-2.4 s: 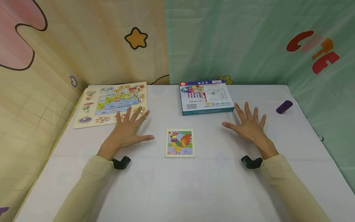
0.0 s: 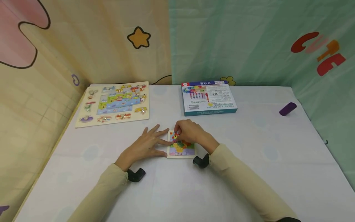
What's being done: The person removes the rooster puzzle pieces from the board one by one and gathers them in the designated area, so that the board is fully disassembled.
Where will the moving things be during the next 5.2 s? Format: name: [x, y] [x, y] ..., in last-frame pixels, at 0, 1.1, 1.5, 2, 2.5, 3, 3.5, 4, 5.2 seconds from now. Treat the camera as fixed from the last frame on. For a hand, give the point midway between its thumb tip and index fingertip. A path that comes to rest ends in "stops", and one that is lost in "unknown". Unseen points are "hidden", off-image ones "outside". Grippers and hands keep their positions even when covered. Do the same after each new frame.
right hand: [174, 137] [174, 137] [174, 137] [173, 137] [173, 138] [173, 135] [174, 133] [173, 133] [180, 131]

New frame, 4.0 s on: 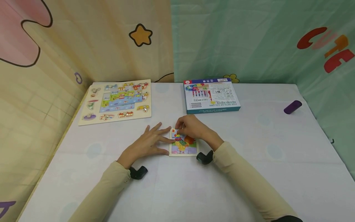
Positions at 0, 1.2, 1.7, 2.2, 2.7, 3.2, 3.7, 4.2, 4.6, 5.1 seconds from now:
rooster head puzzle piece: [176, 133] [182, 132] [200, 133] [209, 134] [208, 134] [208, 134] hidden hidden hidden hidden
right hand: [175, 132] [182, 130] [200, 129] [209, 131] [209, 131] [209, 130] [194, 132] [181, 134] stops

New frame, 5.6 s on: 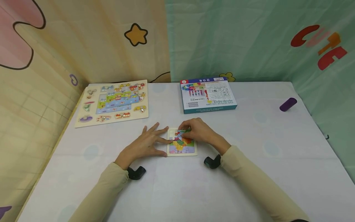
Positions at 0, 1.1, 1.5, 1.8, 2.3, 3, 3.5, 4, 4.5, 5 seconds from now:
blue sky puzzle piece: [181, 133] [199, 130] [210, 131] [215, 132] stops
right hand: [178, 134] [199, 130] [210, 130] [215, 131] [216, 131] [213, 128] [188, 134] stops

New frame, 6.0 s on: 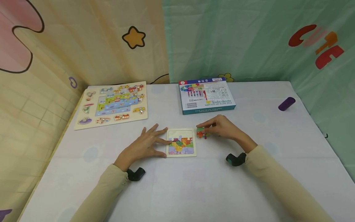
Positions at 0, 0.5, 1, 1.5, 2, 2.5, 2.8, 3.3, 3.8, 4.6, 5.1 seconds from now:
green and orange tail puzzle piece: [201, 132] [224, 132] [228, 133] stops
right hand: [199, 130] [223, 129] [227, 130] [227, 130] [228, 131] [228, 127] [211, 131] [179, 140] [173, 143] stops

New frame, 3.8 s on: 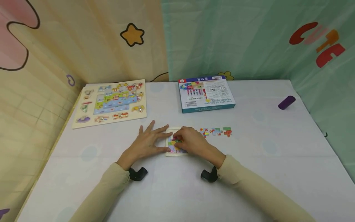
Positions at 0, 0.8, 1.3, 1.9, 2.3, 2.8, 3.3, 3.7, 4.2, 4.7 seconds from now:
purple and green puzzle piece: [172, 141] [172, 141] [174, 139] [177, 141] [190, 141] [204, 142] stops
right hand: [173, 142] [173, 142] [174, 140] [178, 141] [193, 140] [206, 141] [208, 142] [208, 142] [208, 142] [207, 139]

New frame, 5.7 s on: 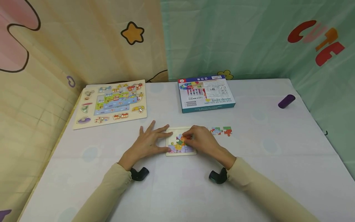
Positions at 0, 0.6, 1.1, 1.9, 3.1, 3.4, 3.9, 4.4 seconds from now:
rooster body puzzle piece: [180, 141] [180, 140] [181, 140] [185, 140] [218, 142] stops
right hand: [182, 139] [182, 140] [182, 140] [186, 138] [220, 140] [221, 140] [221, 140] [215, 138]

